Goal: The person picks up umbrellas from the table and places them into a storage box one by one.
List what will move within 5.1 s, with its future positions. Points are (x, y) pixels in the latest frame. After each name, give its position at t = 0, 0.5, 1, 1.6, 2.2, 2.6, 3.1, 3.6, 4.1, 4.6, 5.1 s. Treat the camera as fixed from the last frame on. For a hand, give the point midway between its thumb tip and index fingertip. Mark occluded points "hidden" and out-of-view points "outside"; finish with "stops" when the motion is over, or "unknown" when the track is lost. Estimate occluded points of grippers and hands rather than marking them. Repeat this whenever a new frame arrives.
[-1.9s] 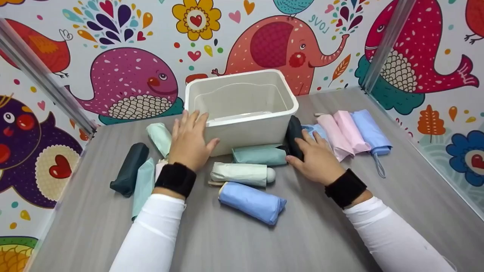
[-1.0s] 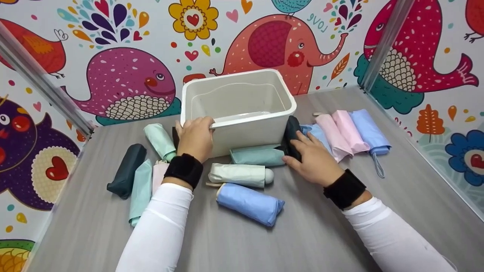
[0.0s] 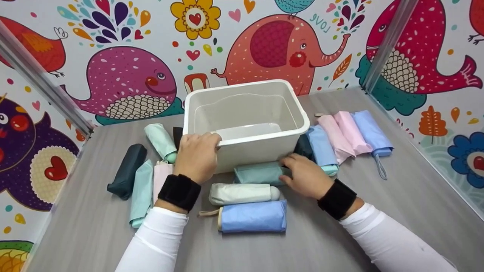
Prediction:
teal folded umbrella: (261, 174) (260, 176) (267, 176) (271, 101) (269, 103) (269, 105) (264, 114) (261, 135) (255, 134) stops
left hand: (219, 148) (223, 154) stops
right hand: (279, 173) (277, 179) (286, 176) (284, 116) (276, 109) (277, 114) (277, 130) (279, 127) (288, 101) (315, 129) (296, 156)

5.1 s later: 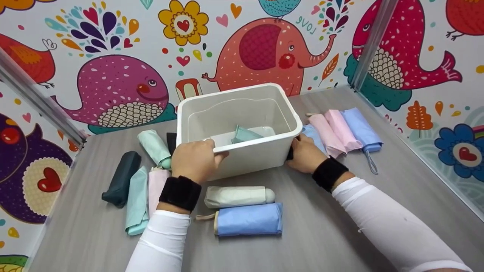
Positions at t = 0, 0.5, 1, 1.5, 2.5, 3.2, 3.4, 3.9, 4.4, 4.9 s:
dark navy folded umbrella: (292, 151) (292, 150) (293, 146) (309, 116) (271, 99) (270, 105) (268, 108) (268, 111) (268, 117) (265, 128)
right hand: (288, 156) (289, 157) (294, 151) (314, 122) (272, 106) (270, 113) (270, 114) (269, 116) (271, 128) (274, 131)

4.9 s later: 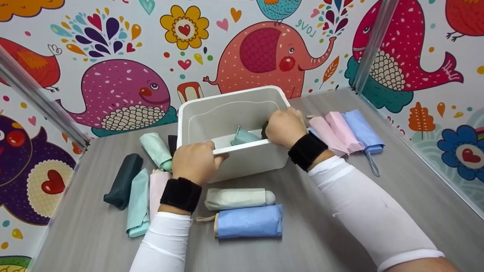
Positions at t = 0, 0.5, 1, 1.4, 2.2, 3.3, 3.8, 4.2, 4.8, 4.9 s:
light blue folded umbrella: (310, 140) (310, 140) (310, 140) (307, 146) (309, 146) (304, 120) (281, 95) (263, 89) (256, 91) (255, 93)
right hand: (274, 133) (276, 115) (306, 127) (309, 152) (312, 158) (317, 126) (303, 103) (284, 97) (272, 102) (270, 103)

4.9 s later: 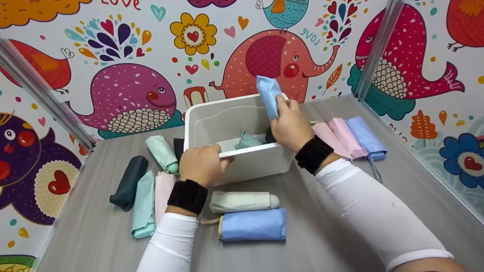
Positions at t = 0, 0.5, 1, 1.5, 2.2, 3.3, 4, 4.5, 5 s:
light blue folded umbrella: (270, 98) (269, 104) (269, 108) (268, 113) (264, 123) (262, 132) stops
right hand: (276, 108) (274, 113) (272, 117) (271, 124) (272, 131) (270, 133) (271, 119) (312, 110) (320, 132)

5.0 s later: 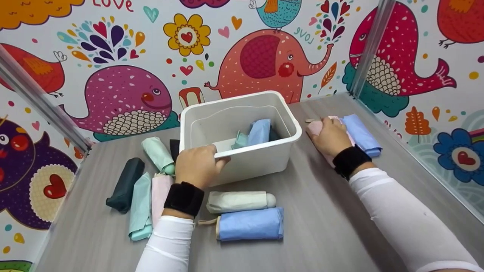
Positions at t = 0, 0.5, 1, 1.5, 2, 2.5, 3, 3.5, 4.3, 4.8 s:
pale pink folded umbrella: (316, 131) (316, 131) (318, 134) (318, 135) (318, 135) (317, 134) (321, 125) (315, 106) (276, 96) (266, 106)
right hand: (315, 130) (318, 143) (320, 151) (322, 151) (321, 153) (321, 148) (324, 130) (318, 114) (282, 104) (269, 115)

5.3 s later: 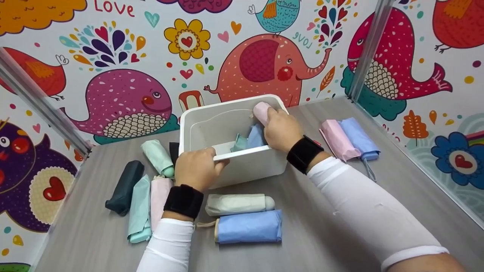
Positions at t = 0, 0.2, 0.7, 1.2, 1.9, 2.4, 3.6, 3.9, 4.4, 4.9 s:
pale pink folded umbrella: (262, 114) (262, 116) (261, 121) (261, 123) (261, 125) (263, 126) (269, 131) stops
right hand: (268, 121) (268, 123) (265, 131) (265, 134) (264, 135) (264, 135) (298, 107) (317, 120) (328, 136) (332, 150)

